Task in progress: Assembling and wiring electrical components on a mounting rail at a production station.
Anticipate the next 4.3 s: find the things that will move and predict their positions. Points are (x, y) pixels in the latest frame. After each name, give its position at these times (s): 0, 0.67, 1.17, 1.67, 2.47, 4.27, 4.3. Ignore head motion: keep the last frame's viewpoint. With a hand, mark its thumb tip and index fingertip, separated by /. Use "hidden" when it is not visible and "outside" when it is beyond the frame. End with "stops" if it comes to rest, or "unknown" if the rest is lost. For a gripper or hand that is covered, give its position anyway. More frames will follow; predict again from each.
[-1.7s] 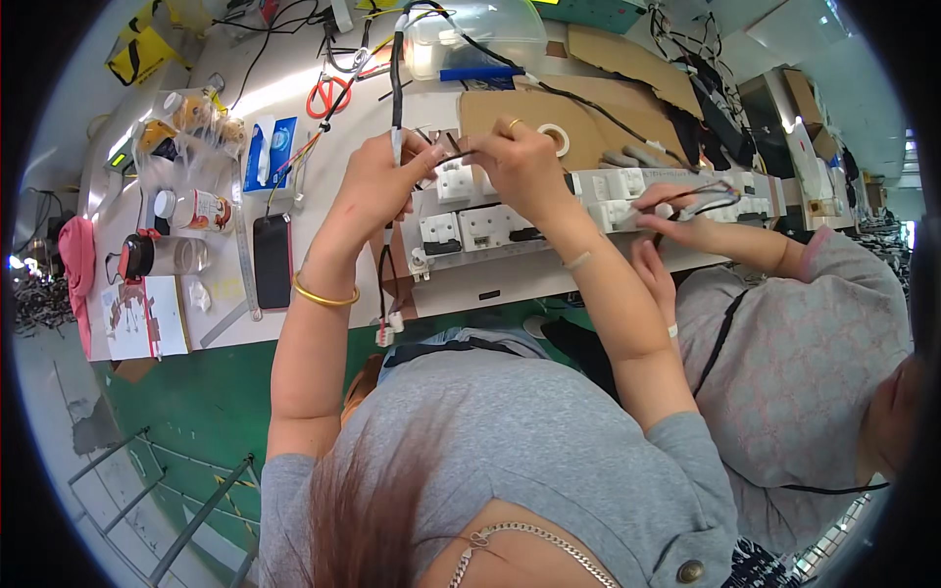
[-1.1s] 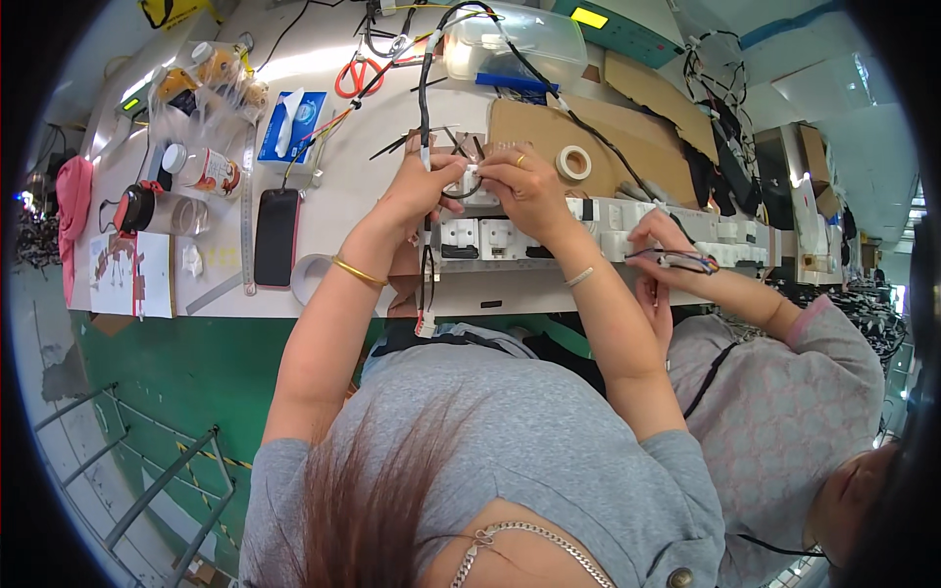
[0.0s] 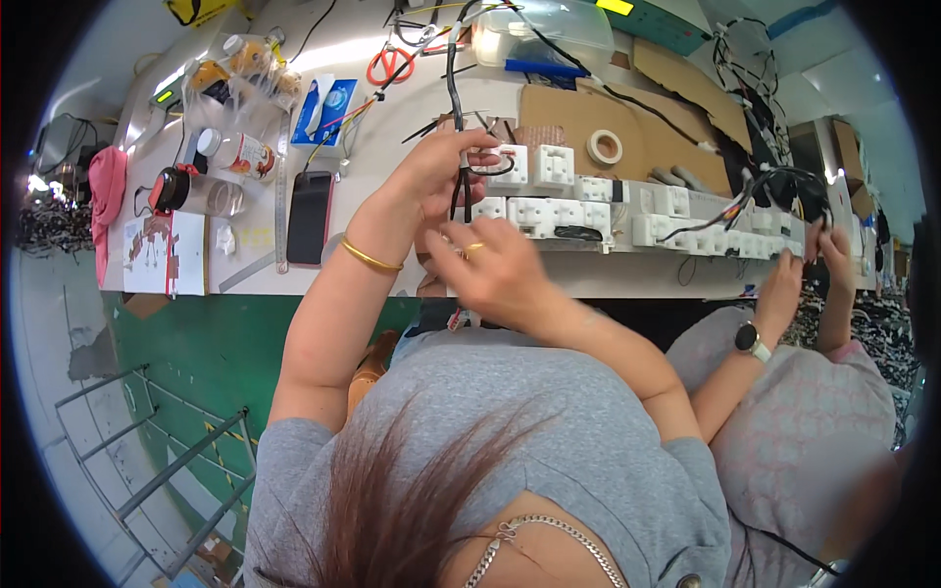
black wiring harness with white connectors: (456, 103) (488, 77) (505, 73) (484, 83) (532, 98) (546, 99) (548, 100)
left hand: (491, 131)/(501, 149) (555, 173)/(546, 164) (541, 139)/(536, 140) (545, 155)/(536, 158) (542, 311)/(552, 277) (467, 240)/(458, 213) (468, 240)/(458, 212)
right hand: (463, 266)/(455, 245) (571, 169)/(561, 155) (560, 155)/(558, 138) (557, 153)/(551, 154) (559, 289)/(551, 289) (540, 246)/(555, 237) (541, 245)/(557, 235)

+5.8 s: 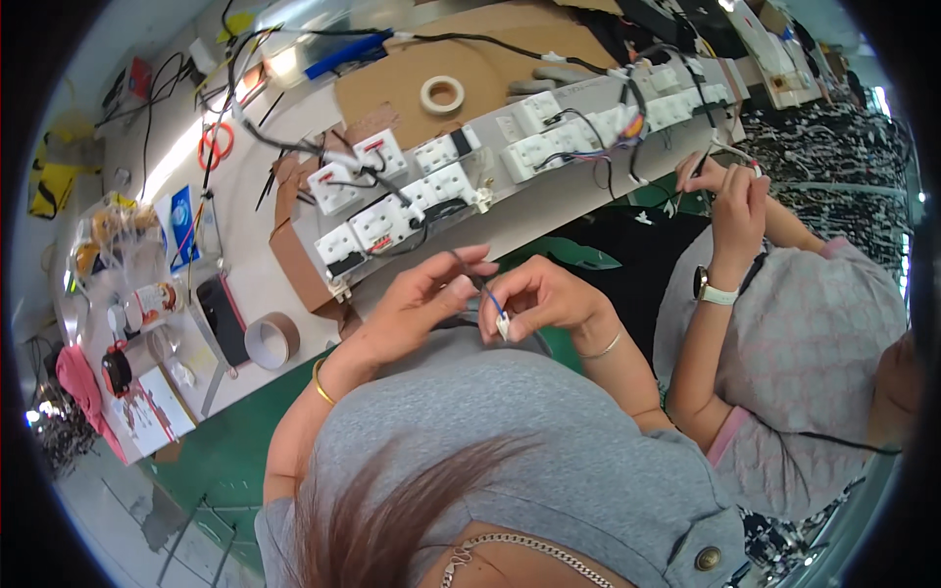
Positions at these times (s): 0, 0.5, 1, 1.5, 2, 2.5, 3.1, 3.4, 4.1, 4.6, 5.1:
black wiring harness with white connectors: (287, 146) (278, 151) (264, 148) (268, 141) (269, 155) (268, 160) (260, 169) (288, 157) (324, 133) (328, 139) (283, 150)
left hand: (479, 282)/(493, 259) (481, 234)/(496, 223) (463, 276)/(468, 263) (447, 235)/(455, 217) (470, 255)/(465, 247) (470, 268)/(470, 263) (378, 215)/(382, 192) (280, 315)/(274, 299) (314, 302)/(307, 286) (324, 238)/(311, 217) (303, 233)/(297, 214)
right hand: (519, 341)/(499, 328) (527, 236)/(504, 229) (529, 236)/(519, 219) (511, 224)/(504, 212) (491, 241)/(499, 205) (512, 235)/(501, 227) (493, 245)/(497, 230) (401, 317)/(400, 306) (395, 308)/(403, 306) (389, 304)/(397, 302) (502, 161)/(490, 154)

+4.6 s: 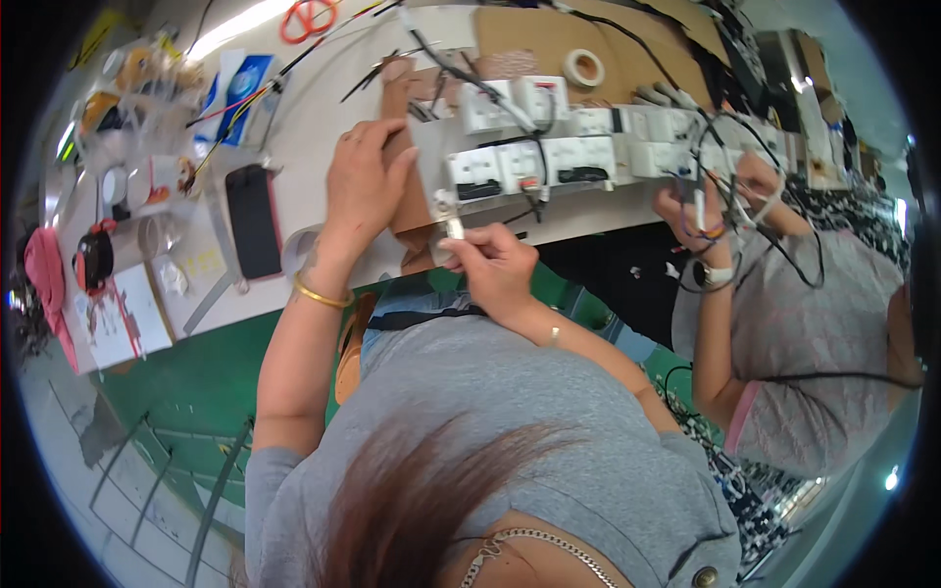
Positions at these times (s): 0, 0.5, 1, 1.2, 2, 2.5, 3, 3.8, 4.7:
black wiring harness with white connectors: (434, 56) (397, 45) (397, 45) outside outside outside outside (488, 15) (488, 22)
left hand: (410, 154)/(403, 127) (387, 141)/(384, 119) outside (370, 13)/(357, 1) (330, 13)/(333, 27) (524, 12)/(526, 20) (494, 81)/(495, 81) (556, 131)/(554, 132) (571, 141)/(552, 136)
right hand: (461, 245)/(471, 246) (664, 150)/(654, 139) (651, 203)/(694, 184) (580, 243)/(584, 233) (590, 243)/(592, 239) (634, 210)/(603, 185) (562, 197)/(530, 207) (617, 232)/(629, 215) (589, 209)/(577, 220)

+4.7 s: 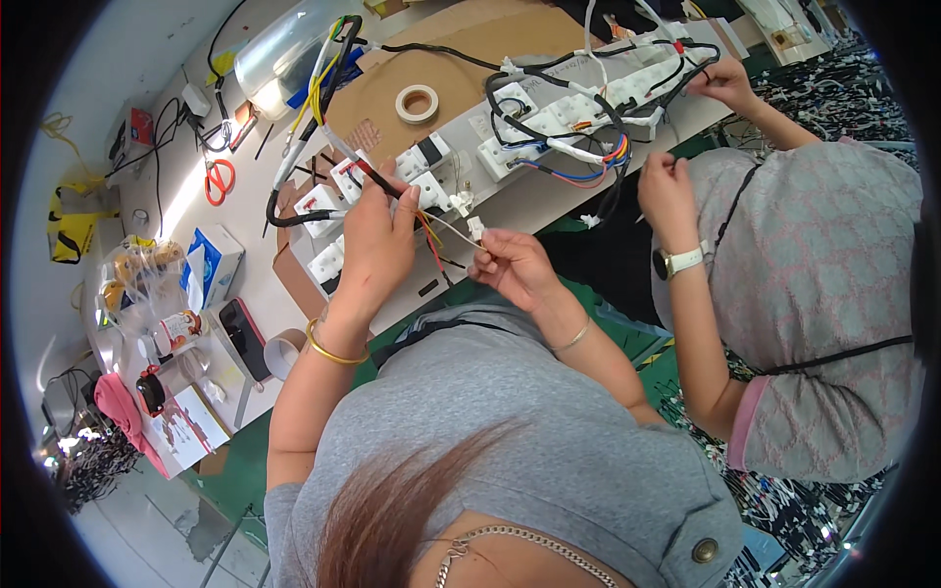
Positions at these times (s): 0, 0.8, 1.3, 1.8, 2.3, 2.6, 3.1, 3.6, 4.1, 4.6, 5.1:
black wiring harness with white connectors: (324, 125) (336, 127) (337, 115) (333, 104) (330, 99) (321, 107) (345, 82) (337, 93) (355, 84) (415, 53) (383, 73)
left hand: (417, 193)/(407, 194) (422, 191)/(413, 197) (420, 179)/(411, 187) (439, 201)/(416, 182) (480, 240)/(442, 250) (414, 234)/(406, 243) (386, 156)/(389, 149) (399, 155)/(409, 141) (412, 147)/(422, 141) (442, 143)/(448, 137) (429, 143)/(439, 143)
right hand: (496, 231)/(487, 248) (498, 229)/(484, 240) (480, 261)/(473, 250) (479, 305)/(477, 292) (476, 307)/(474, 295) (521, 217)/(506, 208) (437, 154)/(438, 145) (440, 156)/(447, 153) (443, 156)/(458, 154) (467, 155)/(466, 154) (448, 156)/(460, 156)

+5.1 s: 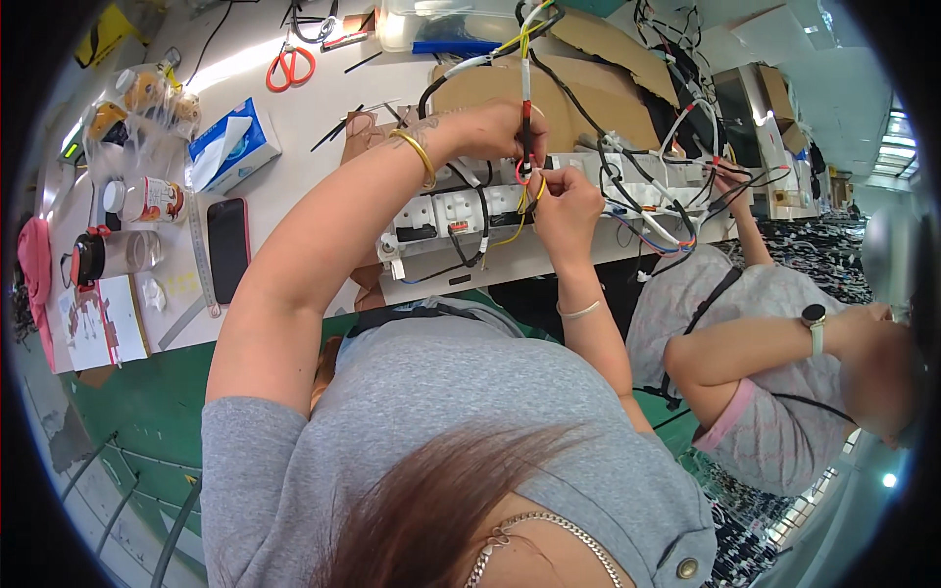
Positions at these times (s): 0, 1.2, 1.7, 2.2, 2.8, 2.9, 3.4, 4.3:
black wiring harness with white connectors: (526, 76) (543, 54) (467, 63) (461, 78) (453, 68) (458, 65) (454, 55) (461, 53)
left hand: (525, 155)/(536, 160) (472, 159)/(482, 161) (485, 158)/(499, 160) (491, 163)/(502, 162) (485, 158)/(498, 158) (479, 155)/(498, 157) (481, 159)/(488, 153) (485, 157)/(491, 151)
right hand: (541, 176)/(548, 181) (495, 175)/(492, 174) (517, 177)/(516, 181) (510, 179)/(519, 185) (520, 199)/(531, 196) (517, 199)/(527, 199) (518, 248)/(525, 254) (623, 277)/(618, 290)

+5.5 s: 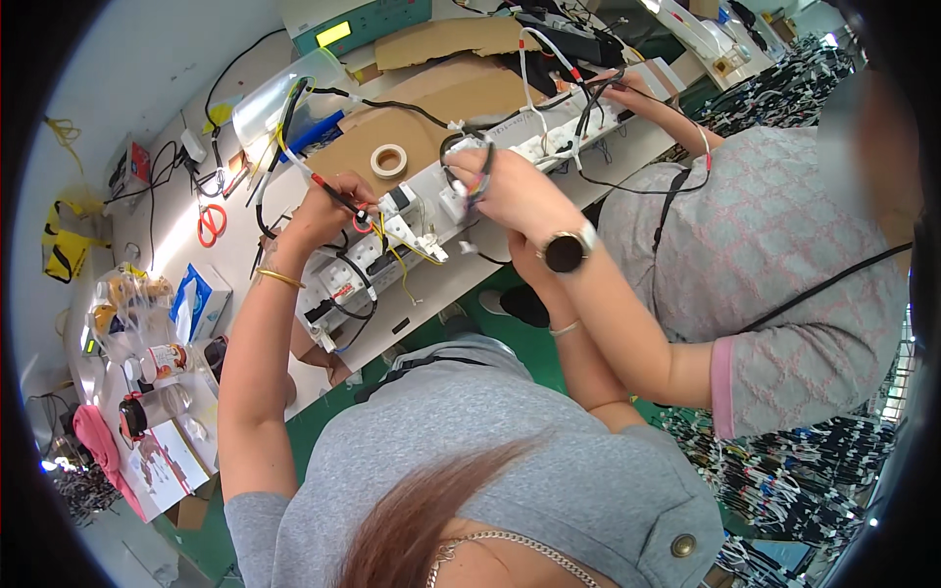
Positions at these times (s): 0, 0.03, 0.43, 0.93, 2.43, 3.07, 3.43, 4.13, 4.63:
black wiring harness with white connectors: (297, 162) (297, 161) (305, 153) (285, 157) (334, 144) (335, 146) (335, 143) (330, 150) (325, 152)
left hand: (375, 210)/(376, 207) (378, 209)/(376, 207) (383, 206)/(381, 204) (374, 215)/(368, 211) (389, 202)/(395, 200) (387, 204)/(396, 200) (387, 205)/(396, 200) (387, 206)/(387, 203) (379, 211)/(386, 207)
right hand: (482, 201)/(482, 190) (469, 193)/(467, 182) (472, 175)/(473, 175) (469, 188)/(468, 186) (524, 157)/(522, 150) (522, 150)/(522, 149) (510, 154)/(514, 144) (474, 332)/(482, 329) (467, 321)/(474, 316)

